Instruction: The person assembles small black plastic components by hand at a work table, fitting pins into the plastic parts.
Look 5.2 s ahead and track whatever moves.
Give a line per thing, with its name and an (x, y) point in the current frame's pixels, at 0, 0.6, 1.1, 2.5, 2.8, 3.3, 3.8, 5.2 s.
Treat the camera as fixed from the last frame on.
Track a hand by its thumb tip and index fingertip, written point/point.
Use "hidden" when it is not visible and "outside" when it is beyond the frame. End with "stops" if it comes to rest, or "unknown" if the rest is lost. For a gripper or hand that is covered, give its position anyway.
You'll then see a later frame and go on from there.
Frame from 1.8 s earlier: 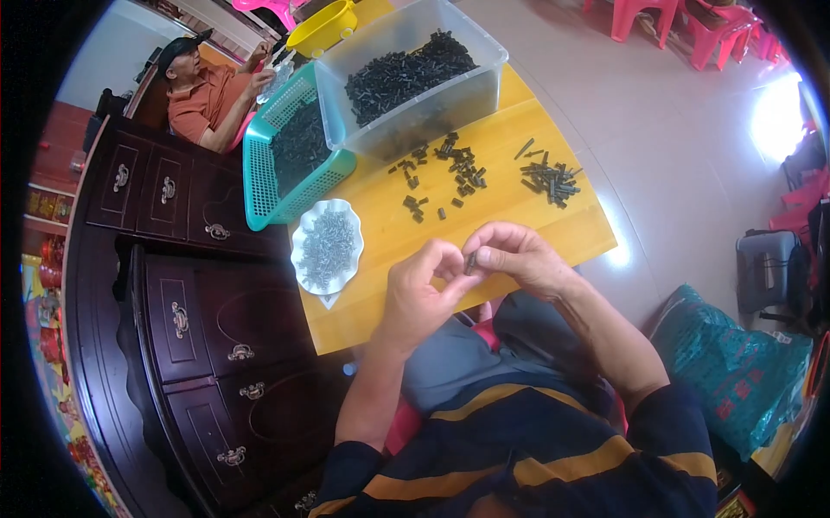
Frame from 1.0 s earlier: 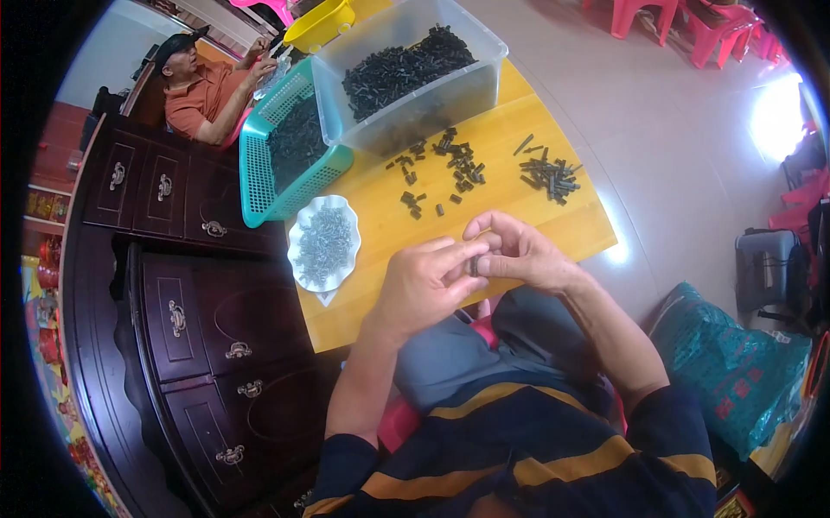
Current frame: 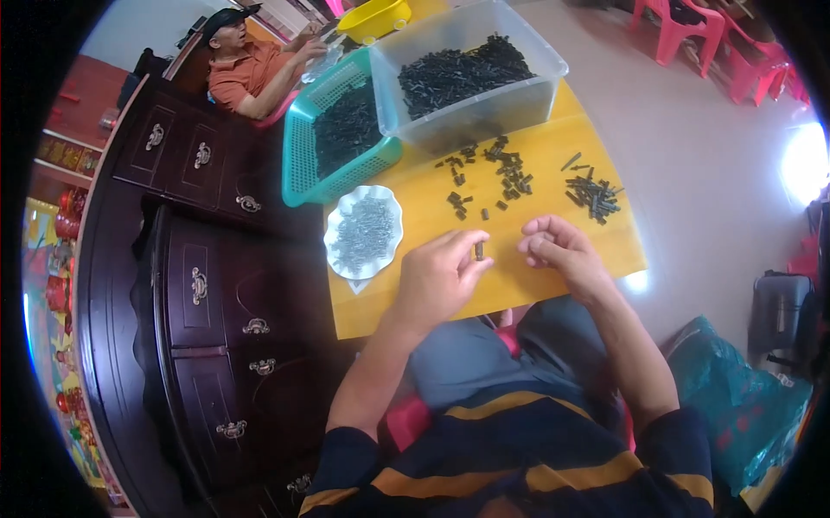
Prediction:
left hand: (484, 262)/(482, 240) (329, 188)/(319, 163) (347, 265)/(342, 253) (350, 220)/(353, 205) (362, 204)/(369, 187) (371, 218)/(362, 203) (375, 212)/(365, 213) (364, 203)/(354, 217)
right hand: (533, 239)/(526, 231) (526, 248)/(519, 242) (523, 256)/(516, 250) unknown

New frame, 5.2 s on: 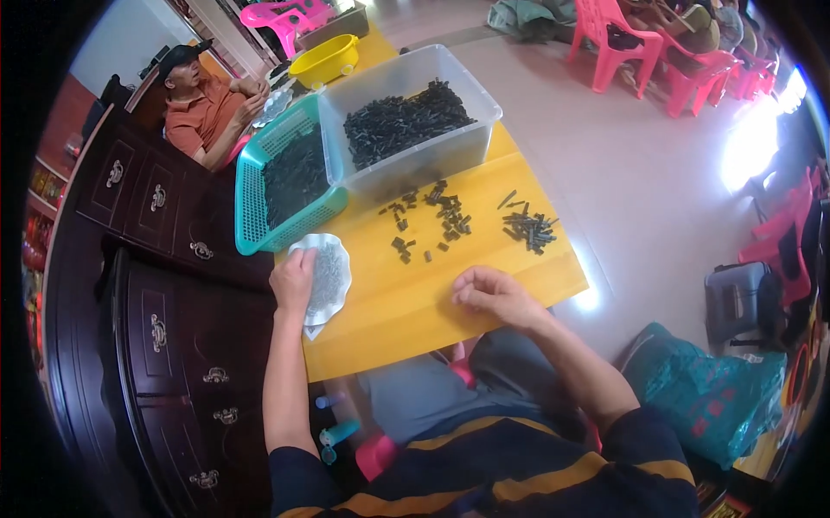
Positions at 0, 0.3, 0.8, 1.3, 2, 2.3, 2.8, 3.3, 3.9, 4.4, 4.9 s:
left hand: (313, 250)/(304, 263) (314, 251)/(302, 264) (400, 219)/(384, 233) (449, 196)/(434, 206) (403, 264)/(400, 275) (419, 297)/(417, 303) (426, 300)/(421, 303) (427, 298)/(421, 303) (424, 302)/(418, 290) (426, 303)/(426, 298) (417, 297)/(418, 296)
right hand: (461, 292)/(455, 288) (462, 293)/(456, 288) (463, 294)/(457, 289) (463, 290)/(457, 284) (467, 289)/(461, 284) (466, 277)/(461, 274) (444, 245)/(445, 243) (442, 243)/(447, 238) (434, 295)/(438, 291) (436, 293)/(439, 289) (435, 261)/(436, 250)

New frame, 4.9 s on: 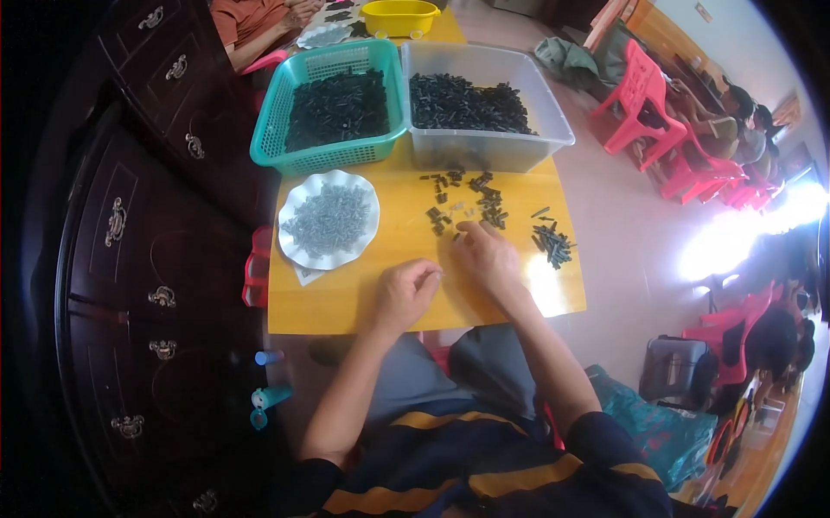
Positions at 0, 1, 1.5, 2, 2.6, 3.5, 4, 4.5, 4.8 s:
small black plastic sleeve: (456, 237) (459, 271) (453, 277) (448, 277) (449, 276) (437, 268) stops
right hand: (460, 244)/(463, 234) (465, 274)/(462, 271) (457, 280)/(454, 276) (453, 282)/(448, 278) (453, 278)/(450, 281) (506, 215)/(507, 203) (505, 208)/(504, 206) (474, 257)/(471, 253) (445, 274)/(444, 272)

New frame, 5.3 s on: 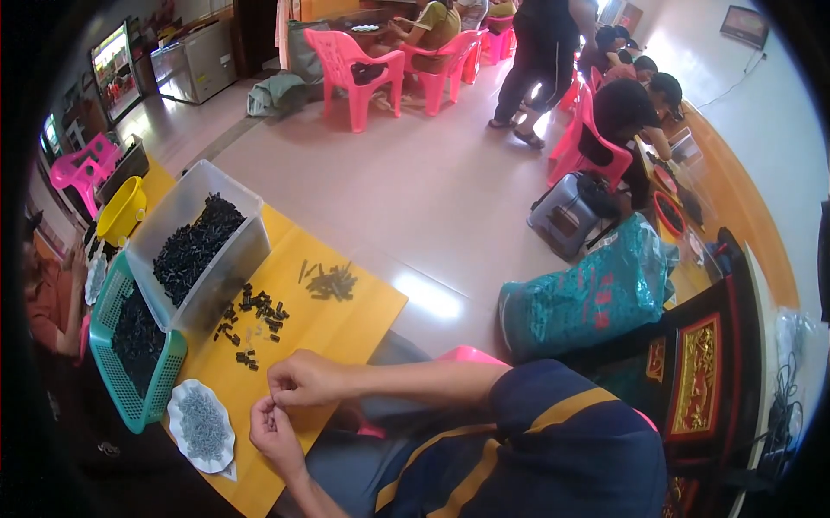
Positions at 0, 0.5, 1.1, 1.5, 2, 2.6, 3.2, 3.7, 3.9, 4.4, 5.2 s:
small black plastic sleeve: hidden hidden (294, 390) (293, 395) (292, 396) hidden hidden hidden hidden (293, 409) hidden
left hand: (278, 405)/(275, 398) (278, 404)/(275, 398) (294, 398)/(289, 392) (293, 402)/(285, 393) (294, 403)/(285, 398) (299, 406)/(288, 395) (312, 408)/(301, 402) (310, 409)/(296, 401) (310, 410)/(293, 402) (298, 414)/(286, 404) (306, 409)/(299, 404)
right hand: (276, 397)/(284, 392) (279, 391)/(285, 387) (291, 382)/(297, 387) (292, 384)/(304, 395) (293, 388)/(304, 398) (304, 383)/(293, 405) (316, 383)/(310, 406) (308, 388)/(311, 407) (306, 389)/(307, 408) (298, 393)/(292, 412) (166, 332)/(157, 316)

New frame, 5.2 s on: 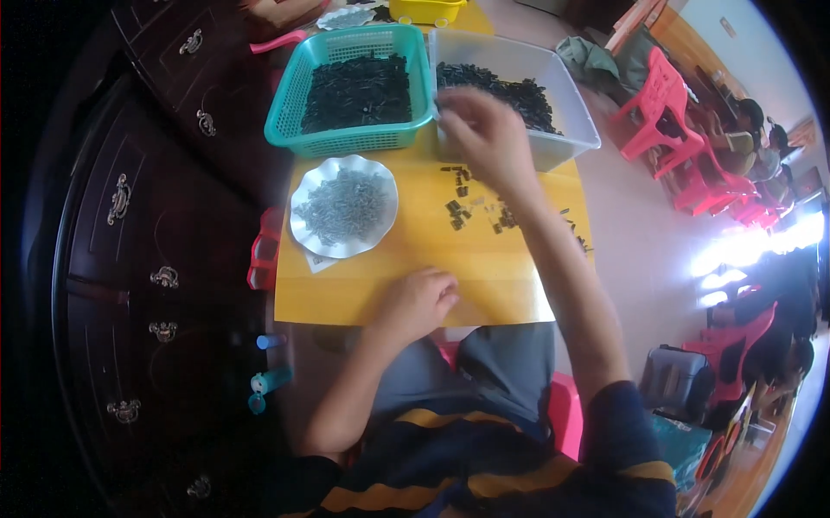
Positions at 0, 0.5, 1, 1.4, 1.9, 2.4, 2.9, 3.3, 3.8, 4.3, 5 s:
small black plastic sleeve: (497, 228) (497, 228) (497, 228) (497, 228) (497, 228) (497, 228) (489, 240) (482, 251) (473, 265) (460, 272) (457, 271)
left hand: (452, 296)/(450, 287) (453, 295)/(451, 286) (450, 295)/(449, 285) (442, 283)/(445, 265) (453, 282)/(456, 273) (449, 277)/(448, 274) (446, 281)/(443, 278) (447, 281)/(446, 279) (448, 273)/(446, 272) (447, 269)/(445, 266) (450, 275)/(453, 266)
right hand: (448, 121)/(448, 101) (492, 202)/(494, 202) (493, 215)/(498, 215) (465, 241)/(472, 236) (453, 271)/(448, 286) (500, 255)/(502, 252) (501, 234)/(506, 227) (496, 247)/(503, 244) (475, 271)/(476, 260) (467, 278)/(467, 267) (459, 278)/(462, 263)

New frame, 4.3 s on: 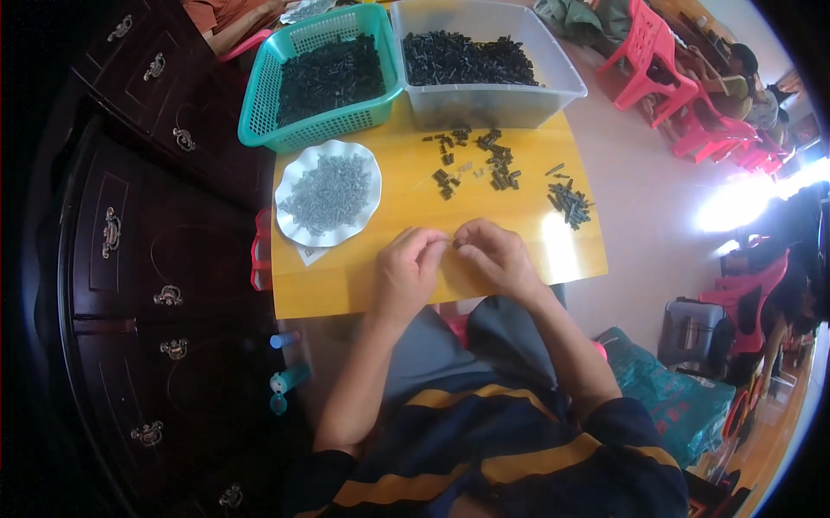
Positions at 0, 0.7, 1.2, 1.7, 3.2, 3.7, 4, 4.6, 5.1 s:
small black plastic sleeve: (454, 242) (450, 242) (444, 240) (439, 235) (457, 245) (460, 252) (458, 253) (457, 252) (449, 246)
left hand: (440, 241)/(438, 239) (444, 247)/(445, 238) (438, 242)/(441, 236) (434, 242)/(434, 231) (447, 250)/(454, 237) (449, 255)/(455, 246) (445, 256)/(452, 248) (445, 255)/(451, 246) (444, 251)/(446, 238)
right hand: (463, 248)/(461, 236) (455, 249)/(456, 233) (472, 219)/(474, 216) (518, 156)/(519, 154) (475, 245)/(469, 240) (471, 253)/(469, 251) (469, 256)/(469, 250) (465, 256)/(469, 244) (465, 251)/(467, 236)

